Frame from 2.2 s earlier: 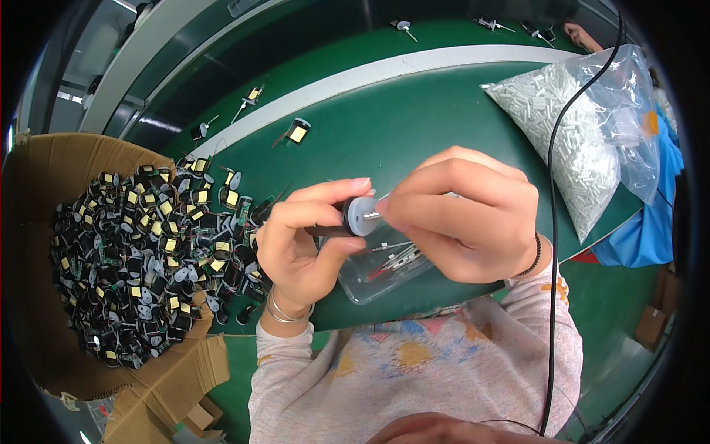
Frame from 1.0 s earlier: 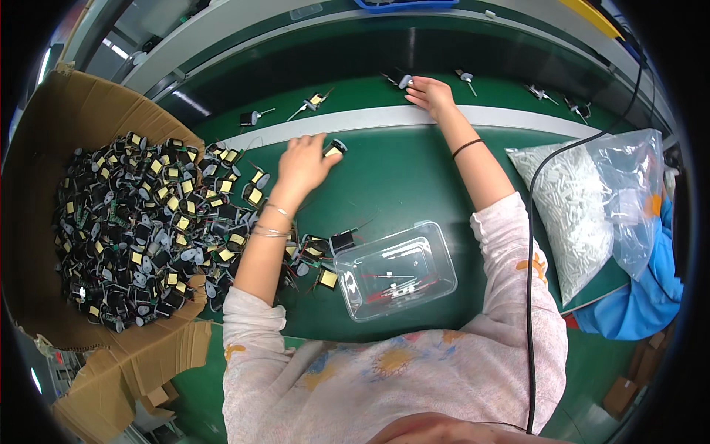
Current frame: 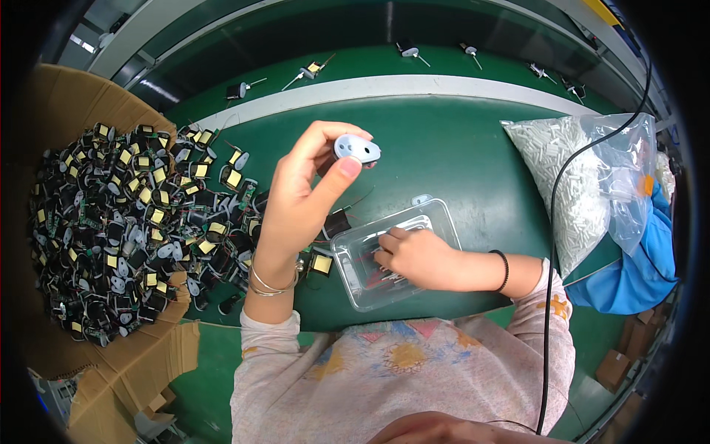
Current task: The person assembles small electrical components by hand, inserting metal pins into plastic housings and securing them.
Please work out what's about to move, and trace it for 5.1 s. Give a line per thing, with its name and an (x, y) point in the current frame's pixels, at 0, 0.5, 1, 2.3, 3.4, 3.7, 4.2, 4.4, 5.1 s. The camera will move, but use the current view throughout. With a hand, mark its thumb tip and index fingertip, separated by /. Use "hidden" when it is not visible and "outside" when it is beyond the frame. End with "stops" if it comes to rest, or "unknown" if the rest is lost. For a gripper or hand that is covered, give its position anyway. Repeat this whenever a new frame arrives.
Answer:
black housing with grey cap: (356, 150) (335, 153) (346, 172) (387, 193) (397, 196) (392, 196) stops
metal pin with red wires: hidden (388, 265) (392, 133) (477, 188) (467, 180) (458, 230) (450, 237) (452, 233) (431, 219)
left hand: (362, 162)/(364, 141) (342, 169)/(338, 137) (350, 198)/(355, 159) (407, 223)/(389, 167) (413, 223)/(396, 171) (411, 227)/(388, 169) stops
right hand: (399, 266)/(387, 257) (405, 267)/(395, 256) (404, 144)/(400, 133) (463, 198)/(478, 170) (461, 190)/(471, 160) (446, 230)/(464, 200) (437, 238)/(452, 209) (440, 239)/(457, 208) (442, 241)/(456, 216)

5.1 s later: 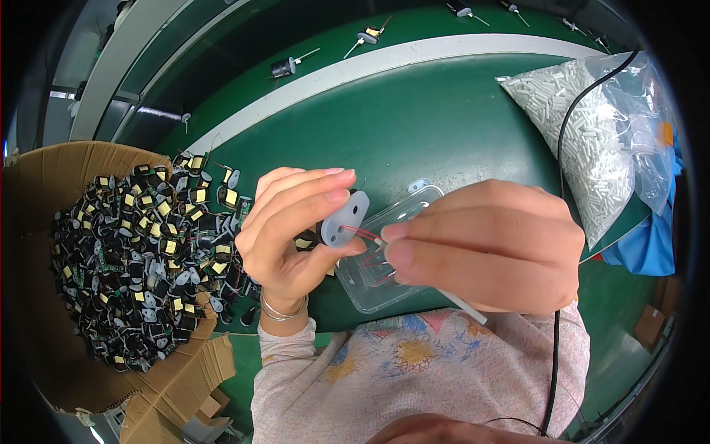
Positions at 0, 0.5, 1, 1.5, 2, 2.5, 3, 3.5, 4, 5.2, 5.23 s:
black housing with grey cap: (342, 220) (339, 223) (339, 224) (339, 226) (344, 227) (348, 227) (349, 219) (345, 237) (319, 43) (305, 62) (305, 62)
metal pin with red wires: (384, 244) (380, 258) (382, 262) (381, 261) (410, 258) (408, 260) (370, 214) (366, 229) (338, 37) (327, 61) (327, 61)
right hand: (408, 262)/(407, 243) (406, 291)/(405, 261) (402, 279)/(407, 260) (402, 274)/(404, 258) (407, 254)/(406, 237) (392, 248)/(391, 234) (411, 215)/(392, 205) (408, 222)/(380, 219) (337, 37)/(335, 33) (388, 225)/(382, 216) (389, 217)/(382, 207)

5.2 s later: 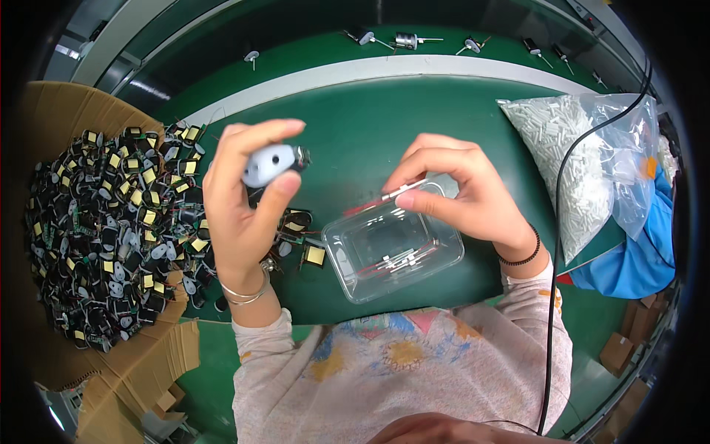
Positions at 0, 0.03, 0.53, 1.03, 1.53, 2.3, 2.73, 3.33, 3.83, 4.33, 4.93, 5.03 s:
black housing with grey cap: (272, 165) (275, 171) (367, 219) (375, 231) (379, 228) (386, 196) (381, 197) (378, 198) (374, 198) (382, 197) (346, 166) (343, 107)
metal pin with red wires: (394, 193) (393, 188) (415, 197) (424, 194) (424, 190) (469, 220) (452, 229) (423, 217) (422, 216) (404, 195) (365, 165) hidden
left hand: (308, 168)/(285, 129) (310, 180)/(287, 138) (376, 260)/(376, 212) (383, 275)/(389, 226) (386, 271)/(395, 221) (403, 207)/(374, 171) (395, 202)/(377, 174) (387, 197)/(376, 176) (390, 208)/(369, 175) (392, 219)/(367, 193) (360, 177)/(333, 153) (323, 148)/(300, 117)
right hand: (400, 207)/(396, 197) (402, 199)/(399, 188) (407, 207)/(407, 188) (410, 213)/(408, 194) (415, 204)/(413, 188) (451, 222)/(469, 192) (452, 229)/(464, 209) (444, 240)/(445, 221) (447, 240)/(444, 223) (432, 202)/(426, 189) (378, 159)/(371, 147) (375, 91)/(370, 83)

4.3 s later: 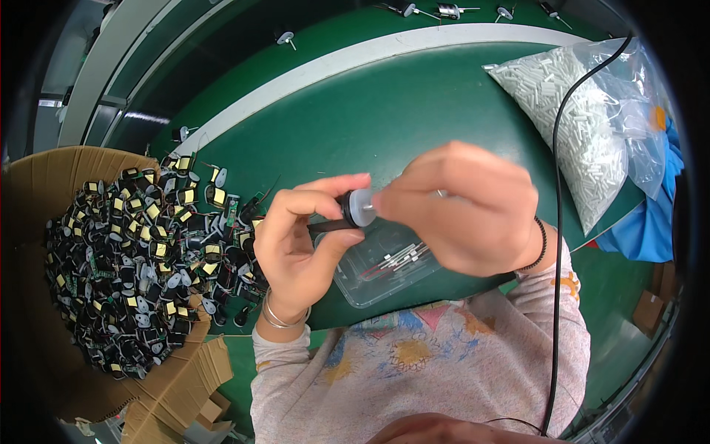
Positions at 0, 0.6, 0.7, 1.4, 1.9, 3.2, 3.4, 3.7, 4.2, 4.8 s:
black housing with grey cap: (351, 210) (298, 184) (287, 123) hidden hidden outside stops
black housing with grey cap: hidden hidden hidden (291, 230) (259, 220) (293, 208) (309, 203) (319, 199) (337, 197) (338, 200)
metal pin with red wires: (369, 206) (344, 173) hidden hidden hidden (468, 6) stops
metal pin with red wires: hidden hidden hidden hidden (366, 253) (433, 231) (407, 237) (385, 242) (380, 245) (373, 244)
left hand: (367, 230)/(332, 211) (329, 190)/(296, 172) (293, 164)/(263, 138) (303, 236)/(290, 228) (311, 232)/(277, 207) (350, 214)/(321, 173) (353, 216)/(326, 178) (352, 218)/(319, 181) (355, 225)/(312, 189) (357, 233)/(304, 193)
right hand: (405, 207)/(389, 199) (345, 168)/(333, 157) (340, 88)/(334, 80) (383, 240)/(372, 233) (383, 251)/(379, 243) (415, 237)/(433, 207) (411, 240)/(422, 220) (405, 242)/(410, 224) (398, 247)/(405, 228) (394, 257)/(400, 235)

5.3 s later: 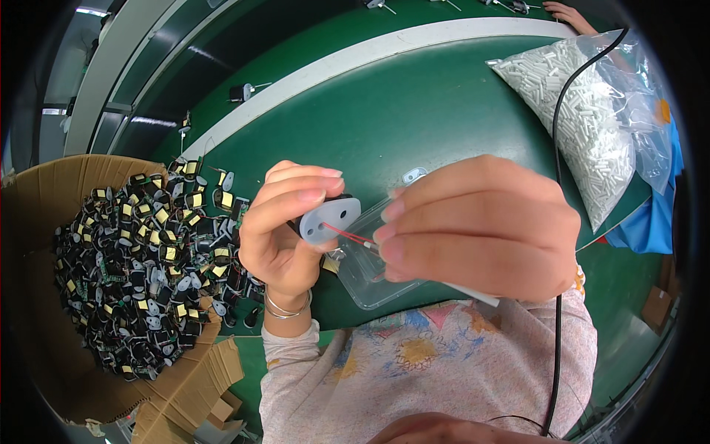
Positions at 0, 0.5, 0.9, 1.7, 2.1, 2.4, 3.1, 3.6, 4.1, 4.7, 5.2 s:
black housing with grey cap: (327, 220) (338, 220) (344, 225) (328, 257) (263, 162) (347, 11) outside stops
black housing with grey cap: hidden hidden hidden (291, 191) (291, 191) (291, 191) (277, 173) (255, 212) (348, 248) (361, 222) (356, 220)
metal pin with red wires: (375, 248) (378, 241) (355, 227) (360, 245) (401, 141) (422, 81) (447, 5) stops
metal pin with red wires: hidden hidden hidden hidden hidden hidden hidden (365, 187) (384, 206) (433, 240) (429, 221)
left hand: (349, 241)/(311, 193) (353, 246)/(317, 192) (363, 250)/(315, 198) (369, 258)/(317, 252) (320, 154)/(285, 141) (292, 187)/(287, 167) (287, 180)/(280, 161) (287, 216)/(257, 182) (360, 281)/(351, 234) (373, 225)/(334, 205) (364, 222)/(333, 202)
right hand: (408, 248)/(405, 235) (415, 253)/(408, 239) (387, 232)/(380, 228) (396, 244)/(369, 229) (328, 137)/(315, 127) (369, 10)/(365, 11) (417, 248)/(408, 239) (400, 171)/(393, 166) (393, 207)/(385, 190) (420, 245)/(436, 217) (423, 226)/(430, 200)

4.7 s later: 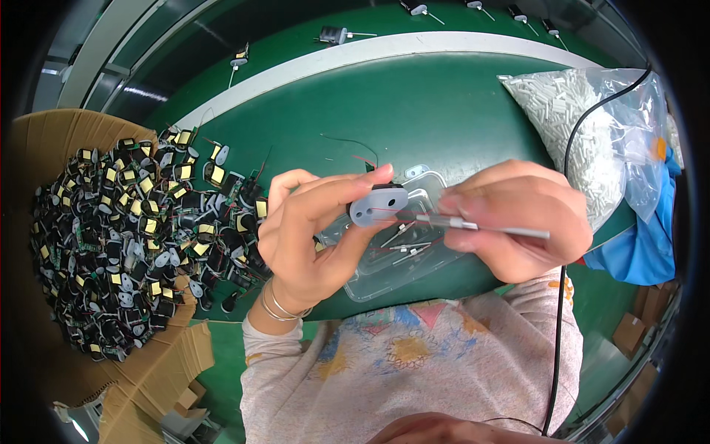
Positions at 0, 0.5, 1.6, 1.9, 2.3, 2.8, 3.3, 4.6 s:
black housing with grey cap: (377, 204) (376, 201) (384, 204) (387, 225) (382, 230) (347, 190) (372, 11) (372, 11)
black housing with grey cap: hidden hidden hidden hidden hidden hidden (224, 155) (259, 160)
metal pin with red wires: (460, 224) (457, 206) (397, 216) (401, 224) (398, 226) hidden hidden (428, 30)
left hand: (385, 210)/(357, 181) (376, 207)/(355, 179) (366, 212)/(361, 186) (386, 243)/(351, 229) (384, 235)/(358, 228) (357, 202)/(330, 179) (222, 153)/(214, 140) (276, 174)/(261, 140)
right hand: (443, 230)/(470, 200) (447, 212)/(465, 184) (406, 230)/(411, 213) (439, 231)/(423, 211) (430, 231)/(406, 213) (386, 179)/(374, 175) (375, 26)/(377, 13) (377, 103)/(372, 95)

